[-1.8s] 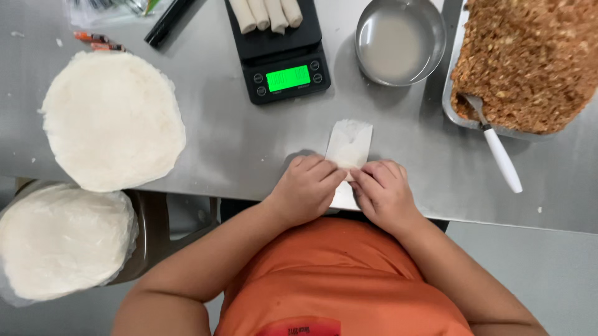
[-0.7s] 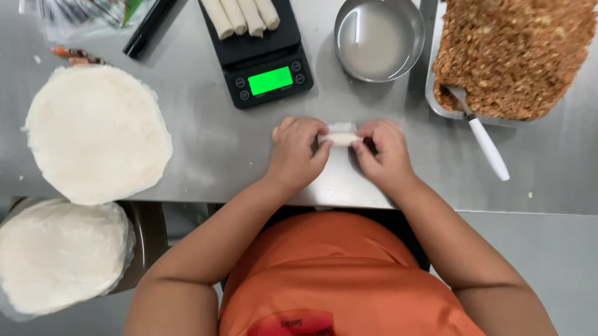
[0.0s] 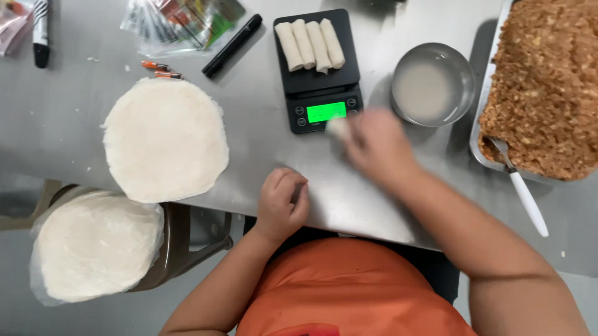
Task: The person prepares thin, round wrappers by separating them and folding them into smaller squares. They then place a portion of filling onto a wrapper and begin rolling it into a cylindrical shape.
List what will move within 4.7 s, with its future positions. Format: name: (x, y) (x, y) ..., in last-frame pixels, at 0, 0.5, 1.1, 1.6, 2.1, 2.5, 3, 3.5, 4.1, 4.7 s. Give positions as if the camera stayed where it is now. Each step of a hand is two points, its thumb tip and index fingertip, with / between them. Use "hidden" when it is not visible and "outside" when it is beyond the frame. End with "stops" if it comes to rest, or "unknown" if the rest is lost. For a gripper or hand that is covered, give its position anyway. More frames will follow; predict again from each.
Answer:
rolled spring roll: (339, 130) (348, 39) (348, 39) (348, 39) (348, 39) (348, 39) (348, 39) (348, 39) hidden hidden
thin round white wrapper: (165, 140) (165, 140) (165, 140) (165, 140) (165, 140) (165, 140) (165, 133) (272, 160) (392, 189) (401, 181)
left hand: (304, 190)/(306, 188) (294, 176)/(294, 174) (213, 169)/(200, 159) (210, 181)/(200, 166) (182, 206)/(171, 170) (190, 195)/(172, 171) (158, 187)/(161, 169) unknown
right hand: (344, 143)/(349, 135) (339, 143)/(354, 101) (407, 218)/(414, 203) (408, 220)/(414, 203) (411, 221)/(417, 205) (411, 220)/(417, 205) (412, 221)/(417, 206) (411, 221)/(418, 205) (407, 229)/(432, 199) (374, 238)/(377, 234)

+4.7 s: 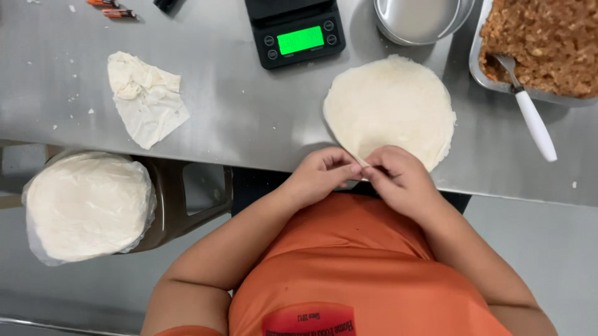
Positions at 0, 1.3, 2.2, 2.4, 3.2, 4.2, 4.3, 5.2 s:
thin round white wrapper: (390, 114) (386, 121) (397, 114) (397, 116) (393, 112) (392, 120) (393, 120) (399, 127)
left hand: (357, 166)/(356, 166) (329, 137)/(330, 140) (354, 157)/(351, 159) (356, 162)/(351, 175) (354, 172)/(355, 170) (344, 153)/(335, 151) (339, 153)/(334, 149) (359, 142)/(351, 146)
right hand: (364, 181)/(367, 177) (374, 179)/(383, 159) (380, 184)/(389, 186) (384, 168)/(395, 170) (364, 174)/(364, 169) (368, 159)/(374, 154) (388, 150)/(389, 149) (383, 143)/(378, 136)

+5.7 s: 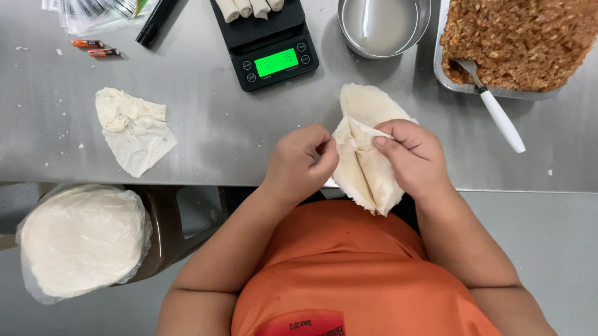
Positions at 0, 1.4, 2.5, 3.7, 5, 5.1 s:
thin round white wrapper: (372, 145) (372, 128) (564, 150) (498, 212) (365, 128) (362, 127)
left hand: (334, 146)/(330, 158) (335, 145)/(328, 153) (112, 140)/(98, 129) (371, 186)/(374, 167) (338, 194)/(338, 186) (341, 196)/(339, 189)
right hand: (378, 144)/(373, 151) (366, 158)/(367, 155) (595, 174)/(583, 173) (558, 161)/(559, 150) (349, 176)/(348, 176) (346, 172)/(345, 179)

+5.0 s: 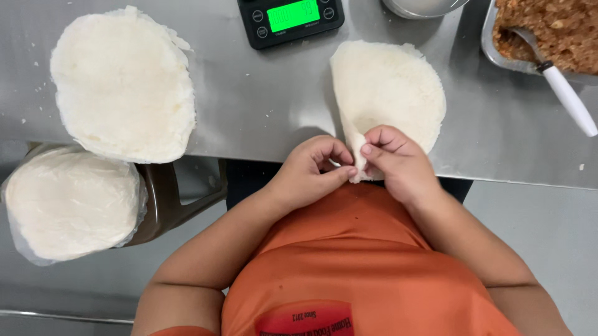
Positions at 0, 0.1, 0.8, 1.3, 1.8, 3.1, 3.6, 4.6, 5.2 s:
thin round white wrapper: (389, 103) (385, 102) (380, 102) (386, 102) (389, 104) (383, 107) (388, 120) (514, 138) (379, 85)
thin round white wrapper: hidden hidden hidden hidden hidden (348, 168) (347, 166) (176, 86) (176, 87)
left hand: (352, 176)/(352, 167) (355, 178)/(353, 170) (354, 172)/(347, 167) (360, 169)/(358, 180) (353, 167)/(348, 180) (336, 137)/(328, 141) (337, 126)/(331, 131) (225, 107)/(216, 65) (336, 156)/(337, 152)
right hand: (363, 156)/(362, 155) (361, 152)/(360, 159) (352, 175)/(358, 177) (358, 171)/(359, 166) (367, 166)/(367, 166) (373, 164)/(377, 155) (408, 148)/(396, 138) (573, 98)/(580, 70) (380, 137)/(378, 108)

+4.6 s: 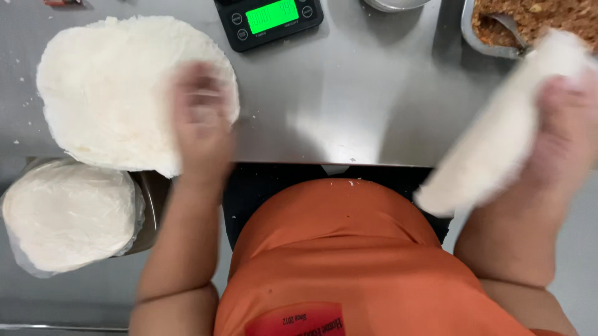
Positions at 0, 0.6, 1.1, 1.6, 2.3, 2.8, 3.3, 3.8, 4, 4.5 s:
thin round white wrapper: (500, 126) (364, 81) (366, 83) (365, 79) (365, 84) (362, 88) (369, 94) (369, 98) (363, 98) (362, 99)
left hand: (210, 112)/(198, 70) (326, 154)/(328, 150) (333, 153)/(337, 152) (334, 159)/(339, 155) (342, 147)/(348, 146) (342, 164)/(338, 157) (324, 167)/(313, 174) (324, 163)/(310, 162) (320, 155)/(310, 167) (322, 151)/(307, 155)
right hand: (554, 82)/(561, 54) (368, 132)/(365, 104) (360, 145)/(355, 143) (343, 150)/(340, 155) (350, 154)/(352, 151) (345, 153)/(344, 157) (358, 131)/(355, 120) (357, 133)/(340, 116) (361, 103)/(369, 111) (352, 130)/(339, 113)

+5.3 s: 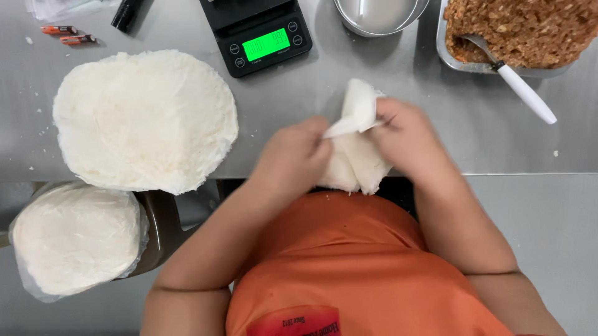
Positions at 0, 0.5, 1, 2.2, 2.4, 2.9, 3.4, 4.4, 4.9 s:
thin round white wrapper: (364, 131) (462, 83) (354, 106) (360, 109) (358, 108) (354, 131) (348, 117) (356, 114) (359, 119)
thin round white wrapper: (341, 157) (264, 122) (195, 127) stops
left hand: (326, 144)/(326, 147) (200, 124)/(201, 126) (330, 142)/(335, 144) (328, 159)/(326, 161) (330, 158)/(329, 161) (321, 153)/(287, 73) (297, 147)/(307, 132) (320, 161)/(323, 164) (320, 154)/(318, 91)
right hand: (364, 131)/(356, 122) (537, 57)/(516, 59) (371, 130)/(374, 117) (340, 159)/(338, 164) (348, 155)/(345, 159) (380, 160)/(377, 157) (357, 141)/(357, 116) (337, 149)/(336, 147) (363, 167)/(351, 162)

